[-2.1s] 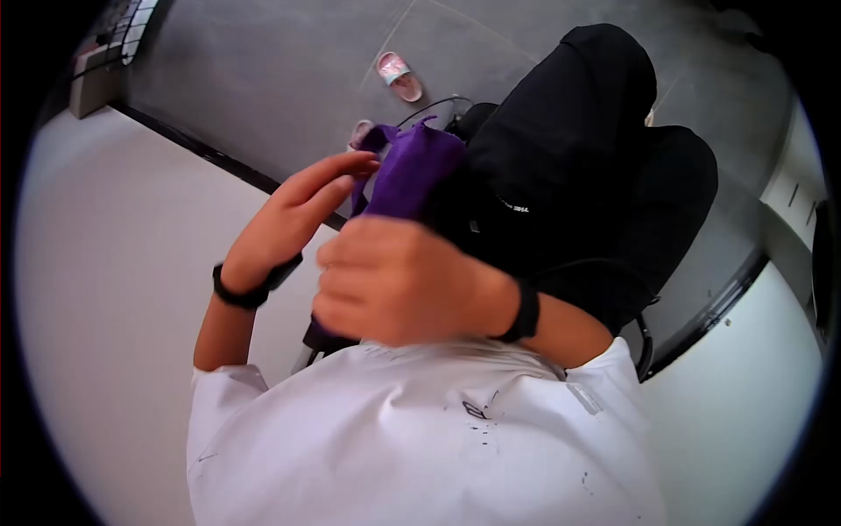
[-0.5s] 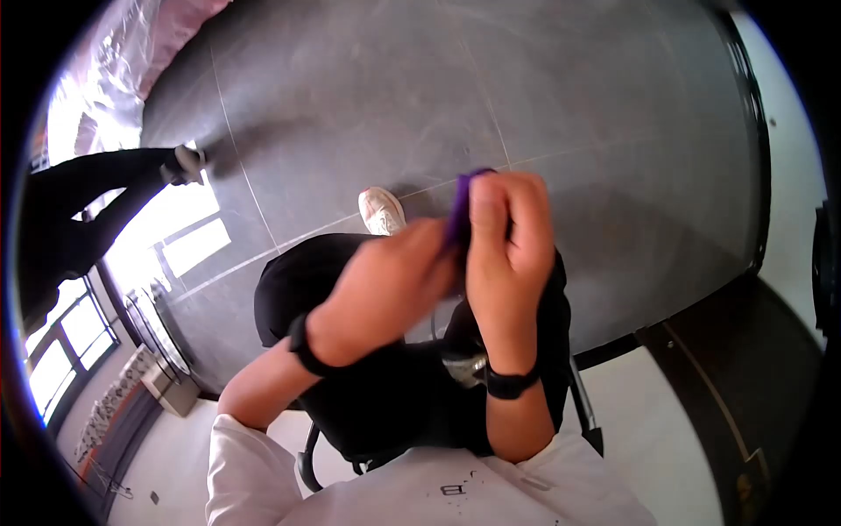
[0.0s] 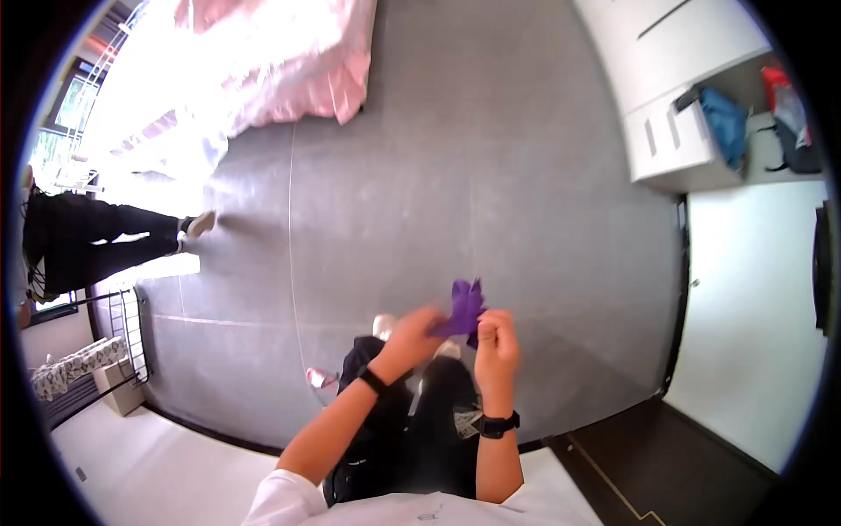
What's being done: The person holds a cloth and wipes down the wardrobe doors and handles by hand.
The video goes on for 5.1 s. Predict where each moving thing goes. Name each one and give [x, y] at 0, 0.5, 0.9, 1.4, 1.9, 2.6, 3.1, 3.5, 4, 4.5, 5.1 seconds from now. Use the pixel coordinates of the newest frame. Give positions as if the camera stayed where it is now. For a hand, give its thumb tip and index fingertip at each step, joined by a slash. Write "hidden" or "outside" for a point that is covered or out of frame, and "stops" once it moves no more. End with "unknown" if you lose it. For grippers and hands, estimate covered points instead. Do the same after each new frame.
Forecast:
torn purple cloth: [464, 310] [428, 374] hidden hidden hidden hidden hidden hidden hidden hidden hidden
left hand: [446, 333]/[442, 319] [416, 321]/[400, 301] unknown
right hand: [486, 321]/[481, 325] [475, 419]/[478, 359] unknown

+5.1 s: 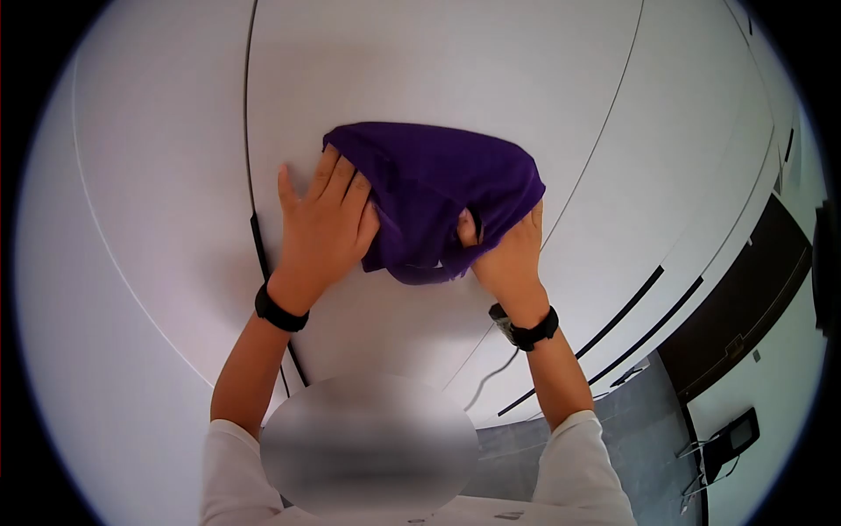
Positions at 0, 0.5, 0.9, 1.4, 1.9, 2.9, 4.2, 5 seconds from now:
torn purple cloth: [431, 191] [400, 288] [362, 261] [297, 243] [295, 306] [537, 244] [649, 287] [646, 302]
left hand: [367, 203]/[364, 172] [354, 312]/[348, 282] [353, 313]/[322, 274] [319, 313]/[293, 288] [330, 353]/[315, 333] [515, 270]/[517, 228] [657, 303]/[652, 280] [639, 314]/[631, 298]
right hand: [465, 220]/[476, 196] [424, 295]/[429, 264] [353, 270]/[367, 244] [281, 253]/[269, 221] [285, 309]/[283, 293] [546, 272]/[570, 249] [642, 291]/[643, 285] [657, 311]/[657, 302]

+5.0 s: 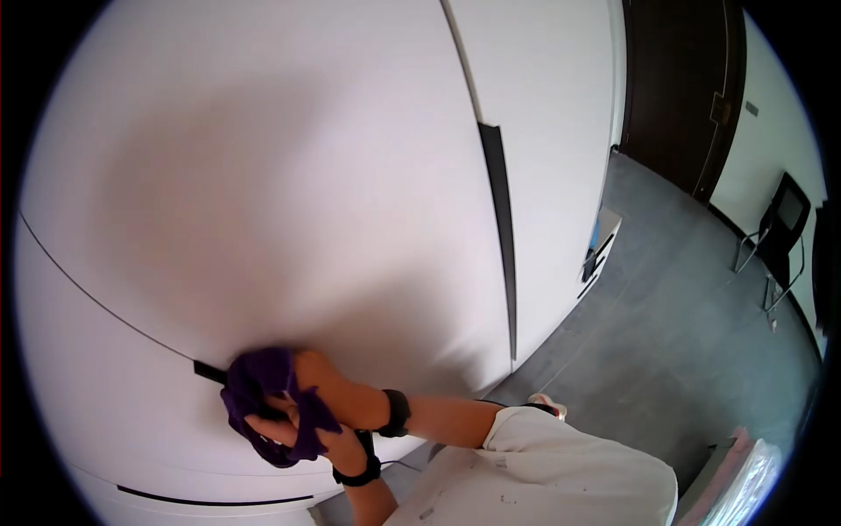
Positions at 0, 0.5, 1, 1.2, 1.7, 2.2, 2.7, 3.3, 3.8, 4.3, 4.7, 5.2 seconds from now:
torn purple cloth: [269, 394] [461, 264] [491, 194] [490, 199] [491, 232] [509, 243] [511, 233] [518, 290] [531, 255] [590, 268] [584, 271] [561, 277]
left hand: [295, 403]/[246, 405] [437, 315]/[409, 294] [511, 218]/[479, 193] [516, 204]/[485, 192] [500, 239]/[478, 230] [508, 249]/[496, 246] [512, 231]/[492, 224] [520, 278]/[503, 280] [535, 264]/[518, 247] [541, 255]/[516, 237] [509, 178]/[496, 163] [504, 210]/[490, 200]
right hand: [284, 413]/[275, 394] [428, 303]/[425, 279] [505, 188]/[490, 174] [489, 202]/[475, 177] [506, 222]/[494, 207] [502, 221]/[508, 225] [505, 219]/[507, 219] [518, 274]/[510, 268] [541, 223]/[524, 215] [606, 175]/[551, 156] [518, 150]/[515, 129] [494, 192]/[497, 187]

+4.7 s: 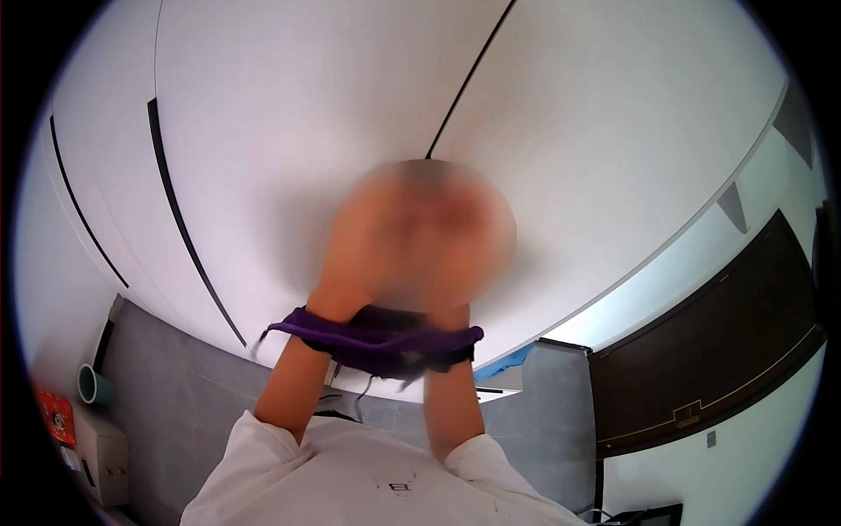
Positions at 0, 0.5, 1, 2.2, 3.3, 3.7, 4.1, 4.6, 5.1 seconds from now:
torn purple cloth: [378, 339] [372, 331] [376, 309] [381, 436] [393, 258] [387, 253] [405, 225] [406, 218] [409, 213]
left hand: [408, 215]/[411, 194] [396, 243]/[395, 225] [410, 216]/[399, 212] [386, 384]/[386, 392] [379, 203]/[369, 185] [379, 231]/[381, 230] [402, 224]/[400, 194] [398, 219]/[399, 190] [392, 222]/[405, 188]
right hand: [440, 206]/[460, 194] [401, 221]/[410, 223] [417, 186]/[427, 195] [419, 413]/[417, 414] [422, 210]/[455, 195] [410, 226]/[422, 216] [422, 209]/[431, 195] [414, 202]/[424, 194] [416, 207]/[429, 190]

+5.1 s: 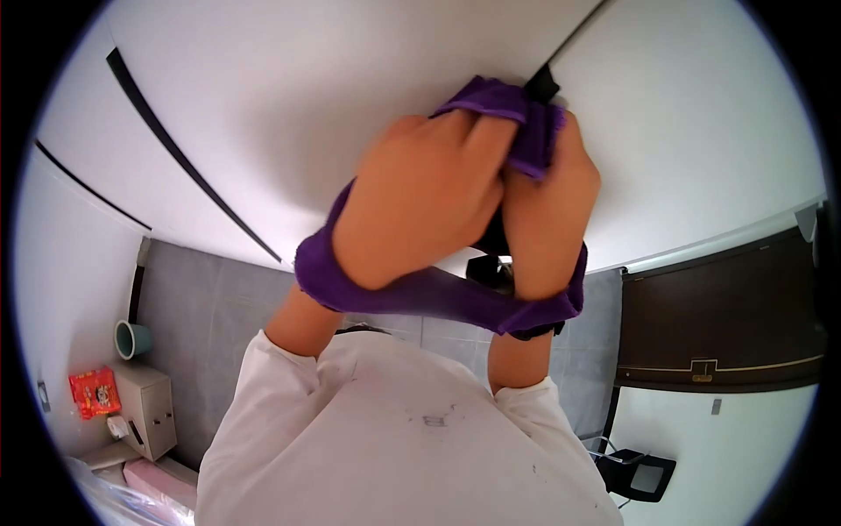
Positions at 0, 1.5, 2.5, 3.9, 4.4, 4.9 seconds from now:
torn purple cloth: [506, 145] [446, 176] [460, 195] [485, 152] [415, 296] [473, 263]
left hand: [484, 158]/[507, 113] [441, 136]/[458, 121] [448, 175]/[446, 153] [482, 186]/[473, 167] [436, 229]/[428, 223] [493, 164]/[469, 162]
right hand: [510, 134]/[530, 113] [473, 149]/[507, 143] [474, 155]/[495, 152] [494, 152]/[509, 152] [436, 208]/[448, 206] [519, 141]/[525, 137]

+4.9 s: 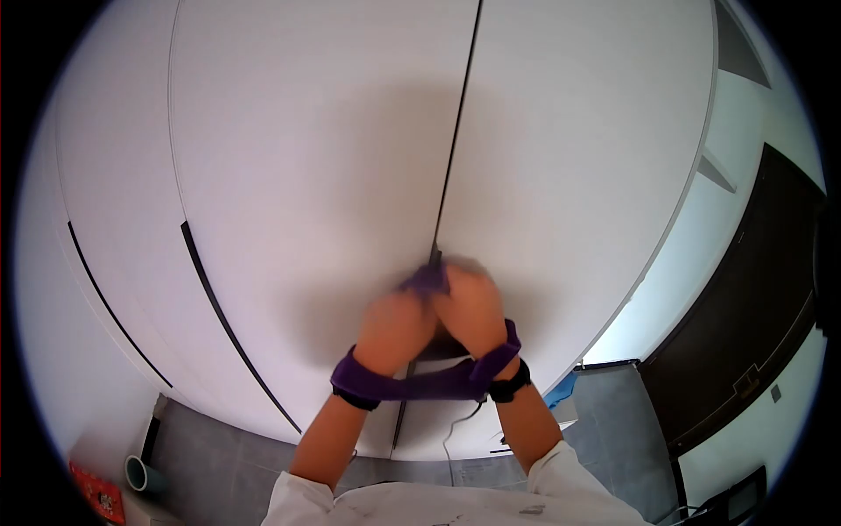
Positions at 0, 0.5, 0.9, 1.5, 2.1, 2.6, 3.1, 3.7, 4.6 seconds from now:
torn purple cloth: [431, 368] [430, 371] [425, 380] [433, 350] [432, 334] [426, 352] [420, 377] [426, 346] [424, 365]
left hand: [427, 305]/[415, 309] [422, 317]/[415, 310] [418, 339]/[414, 335] [413, 310]/[420, 319] [417, 312]/[418, 317] [413, 335]/[415, 337] [401, 358]/[395, 351] [413, 297]/[400, 294] [442, 316]/[426, 302]
right hand: [432, 286]/[439, 283] [432, 308]/[427, 300] [419, 332]/[420, 330] [444, 301]/[443, 301] [441, 288]/[450, 276] [433, 308]/[436, 307] [444, 328]/[448, 324] [453, 272]/[456, 259] [441, 310]/[440, 292]

